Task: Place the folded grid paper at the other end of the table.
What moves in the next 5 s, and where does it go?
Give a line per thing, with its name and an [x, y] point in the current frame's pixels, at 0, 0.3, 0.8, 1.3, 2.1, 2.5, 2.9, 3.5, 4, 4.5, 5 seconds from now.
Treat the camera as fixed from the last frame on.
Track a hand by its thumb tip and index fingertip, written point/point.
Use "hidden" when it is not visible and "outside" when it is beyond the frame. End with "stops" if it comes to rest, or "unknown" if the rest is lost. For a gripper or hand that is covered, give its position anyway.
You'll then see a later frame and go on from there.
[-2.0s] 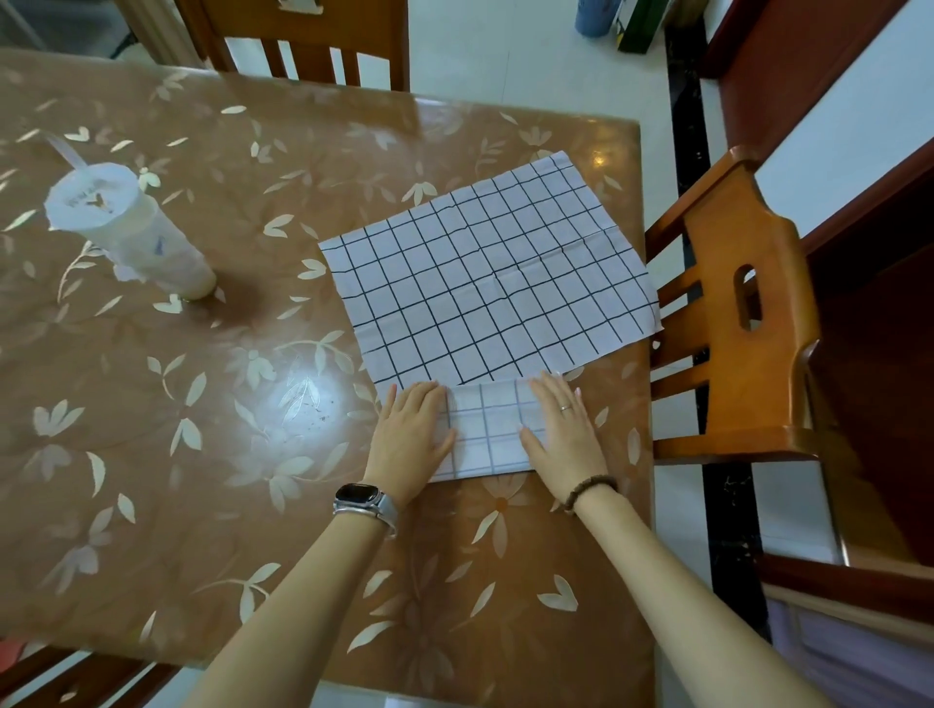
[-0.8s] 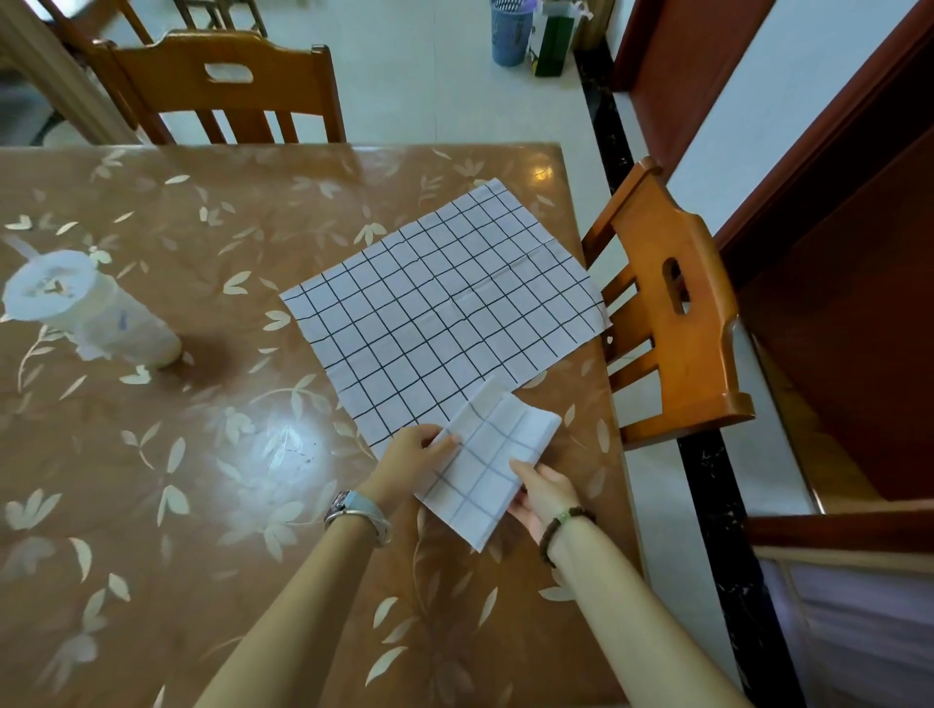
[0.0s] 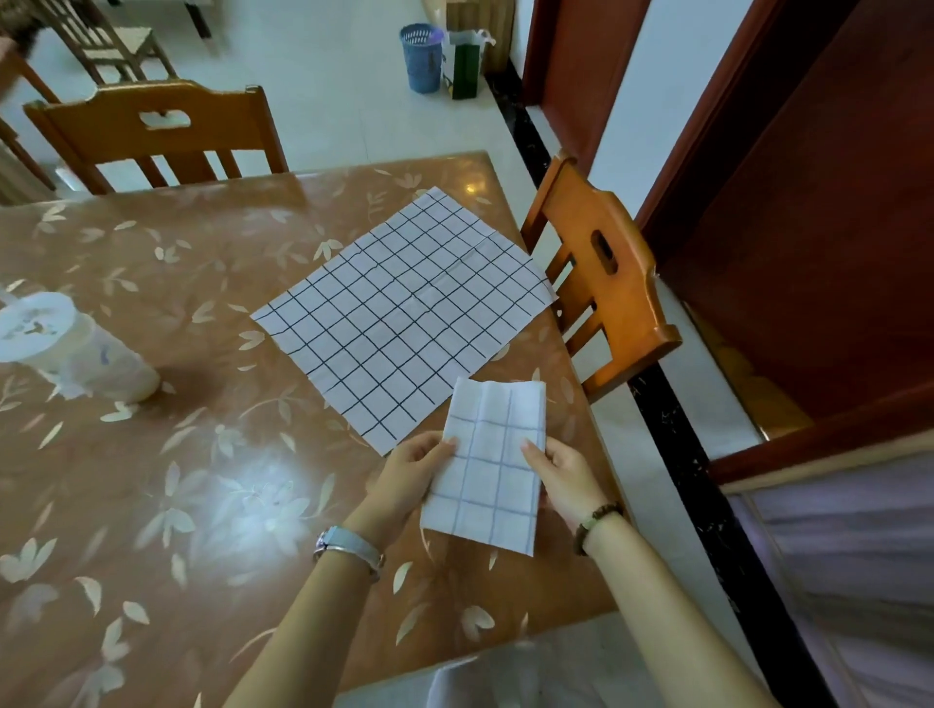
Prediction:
folded white grid paper: [489, 464] [526, 467] [652, 498] [831, 530] [836, 386] [815, 310] [798, 237] [780, 154] [714, 93] [639, 44] [591, 3]
left hand: [457, 436]/[465, 444] [489, 448]/[497, 455] [619, 480]/[624, 483] [817, 510]/[816, 505] [823, 360]/[817, 361] [795, 284]/[799, 285] [775, 221]/[781, 223] [760, 143]/[764, 143] [694, 79]/[698, 82] [615, 40]/[620, 37] [563, 5]/outside
right hand: [520, 440]/[509, 443] [569, 456]/[562, 454] [709, 493]/[695, 490] [894, 525]/[872, 523] [887, 363]/[872, 367] [858, 292]/[847, 291] [832, 210]/[818, 211] [797, 132]/[790, 131] [729, 73]/[721, 74] [653, 25]/[644, 28] outside

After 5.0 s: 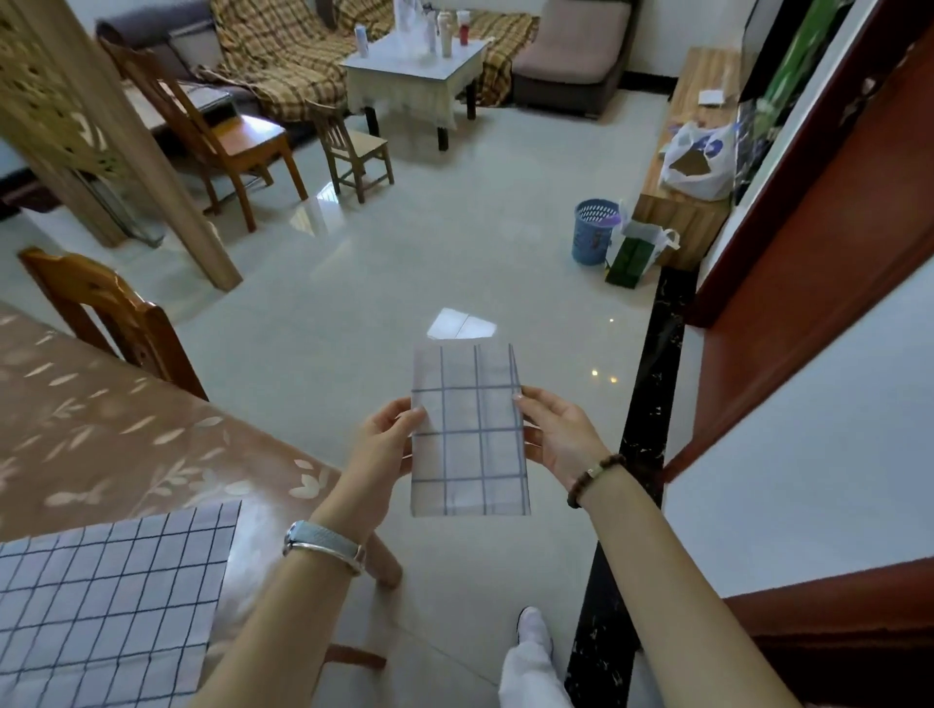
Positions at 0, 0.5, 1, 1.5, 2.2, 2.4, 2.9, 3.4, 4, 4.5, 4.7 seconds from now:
folded white grid paper: [468, 429] [470, 344] [426, 282] [370, 232] [337, 179] [332, 170] [290, 161] [217, 148] [171, 142] [142, 120] [131, 116]
left hand: [424, 410]/[435, 406] [427, 338]/[431, 329] [389, 275]/[392, 268] [337, 229]/[340, 220] [308, 180]/[309, 174] [303, 173]/[303, 168] [262, 164]/[261, 160] [186, 147]/[186, 147] [138, 140]/[140, 141] [112, 120]/[112, 116] [101, 115]/[100, 113]
right hand: [512, 398]/[508, 394] [502, 317]/[497, 309] [452, 259]/[447, 258] [394, 211]/[390, 213] [353, 158]/[346, 159] [345, 150]/[338, 149] [300, 140]/[294, 141] [227, 127]/[223, 134] [180, 124]/[174, 131] [149, 105]/[142, 111] [137, 101]/[130, 107]

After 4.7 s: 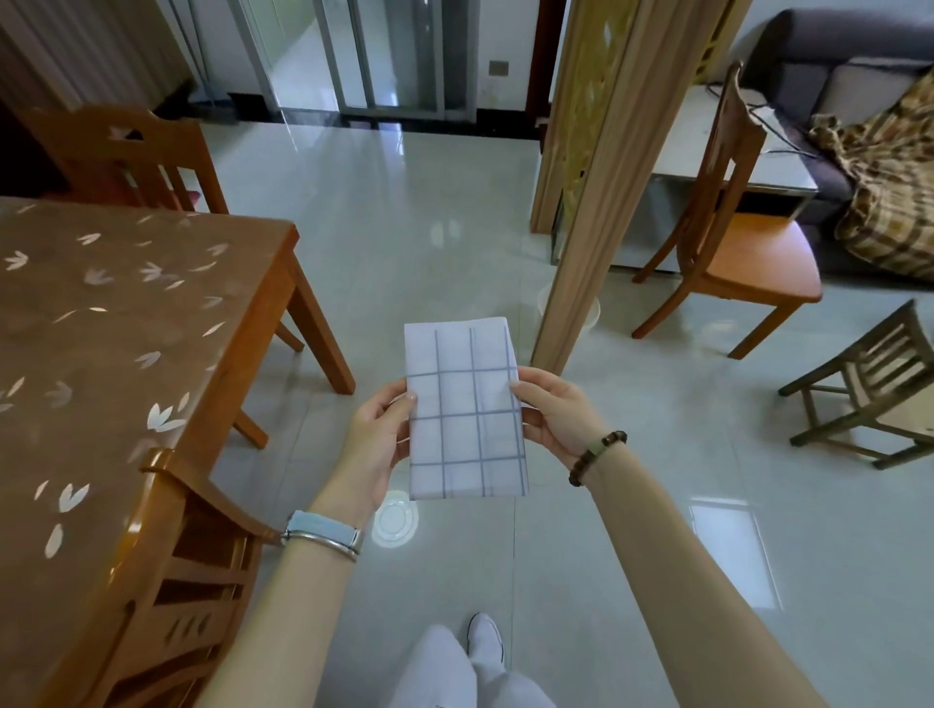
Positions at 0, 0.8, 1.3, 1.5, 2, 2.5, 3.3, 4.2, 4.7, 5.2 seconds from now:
folded white grid paper: [464, 410] [405, 255] [375, 203] [377, 186] [394, 132] [387, 106] [319, 58] [270, 11] [240, 5] outside
left hand: [414, 390]/[424, 379] [365, 239]/[374, 233] [337, 184]/[347, 181] [342, 171]/[351, 169] [363, 121]/[369, 115] [358, 98]/[363, 93] [291, 53]/[296, 54] [246, 9]/[248, 3] [216, 3]/outside outside
right hand: [511, 387]/[497, 377] [441, 237]/[433, 236] [408, 189]/[404, 189] [409, 172]/[402, 169] [417, 118]/[412, 121] [407, 91]/[401, 93] [335, 39]/[330, 44] outside outside outside

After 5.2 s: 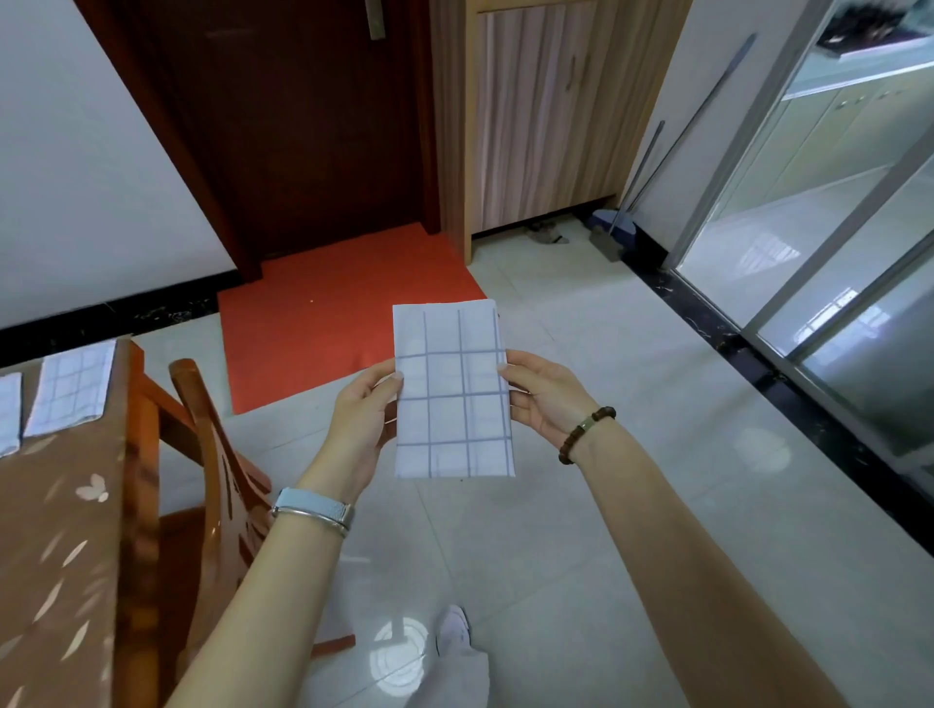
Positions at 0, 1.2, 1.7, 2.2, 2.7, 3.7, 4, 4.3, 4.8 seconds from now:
folded white grid paper: [451, 391] [309, 251] [294, 226] [232, 193] [150, 184] [40, 182] [15, 189] outside outside
left hand: [401, 376]/[413, 364] [263, 242]/[268, 237] [252, 218]/[255, 213] [189, 187]/[196, 182] [104, 176]/[110, 168] outside/[3, 173] outside outside outside
right hand: [496, 368]/[486, 357] [334, 217]/[324, 216] [316, 192]/[305, 193] [246, 158]/[239, 163] [159, 148]/[152, 155] [36, 151]/[22, 152] [5, 158]/outside outside outside

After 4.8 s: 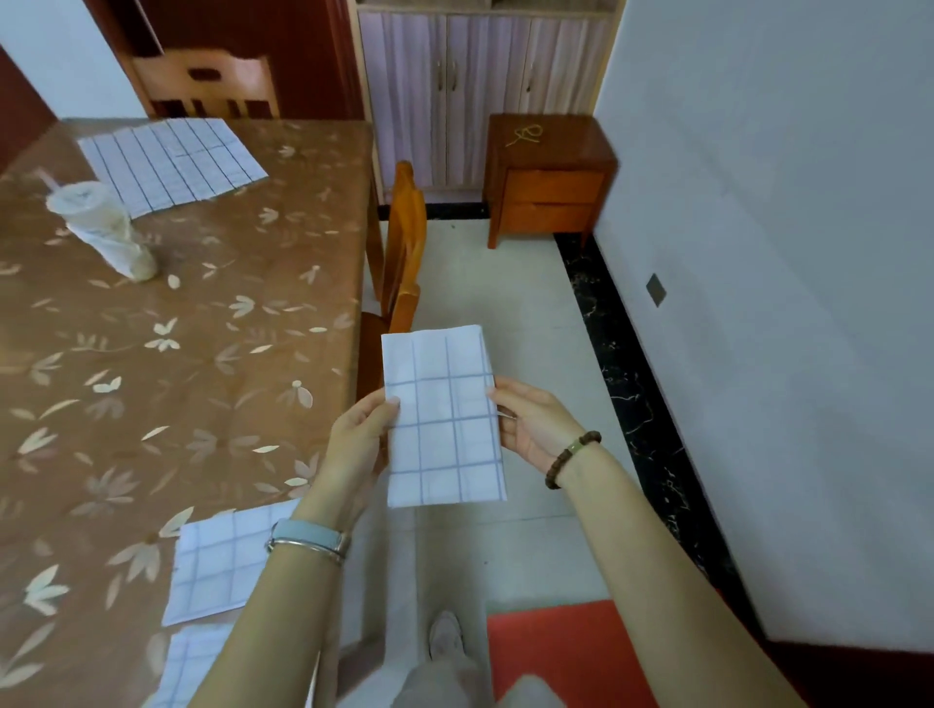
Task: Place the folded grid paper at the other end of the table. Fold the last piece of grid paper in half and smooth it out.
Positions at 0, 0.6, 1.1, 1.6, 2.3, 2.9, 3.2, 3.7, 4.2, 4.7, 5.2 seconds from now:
folded white grid paper: [442, 418] [346, 397] [334, 405] [299, 423] [276, 432] stops
left hand: [397, 403]/[412, 393] [298, 401]/[308, 387] [294, 422]/[296, 408] [260, 444]/[265, 433] [243, 464]/[242, 453] [240, 478]/[236, 465] [225, 475]/[219, 473] [173, 446]/[169, 443] [152, 378]/[158, 365] [245, 269]/[247, 262] [344, 167]/[346, 165]
right hand: [484, 390]/[473, 381] [371, 358]/[359, 353] [343, 363]/[330, 367] [305, 383]/[291, 382] [279, 394]/[262, 395] [270, 400]/[257, 401] [260, 382]/[253, 387] [238, 326]/[235, 338] [267, 235]/[254, 254] [361, 140]/[338, 162] [472, 89]/[448, 106]

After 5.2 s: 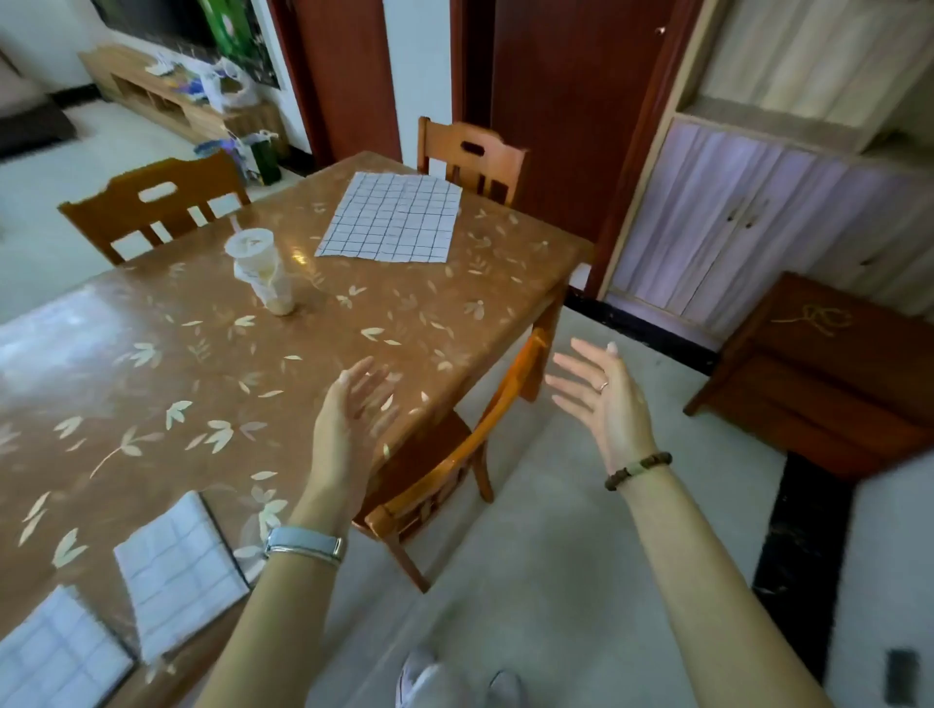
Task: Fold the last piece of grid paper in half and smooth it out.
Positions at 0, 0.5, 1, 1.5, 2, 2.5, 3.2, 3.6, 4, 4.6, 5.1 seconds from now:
left hand: [348, 373]/[375, 360] [460, 317]/[478, 312] [495, 239]/[509, 240] [516, 212]/[527, 214] [584, 190]/[584, 197] [622, 172]/[615, 180] [591, 144]/[592, 148] [564, 128]/[563, 134] [561, 121]/[556, 130] [563, 113]/[562, 111] [540, 90]/[539, 87]
right hand: [608, 343]/[570, 341] [700, 334]/[663, 331] [695, 250]/[669, 250] [701, 219]/[672, 220] [735, 191]/[706, 197] [762, 164]/[728, 171] [712, 126]/[689, 133] [679, 104]/[655, 115] [656, 101]/[634, 113] [649, 87]/[628, 100] [624, 69]/[608, 78]

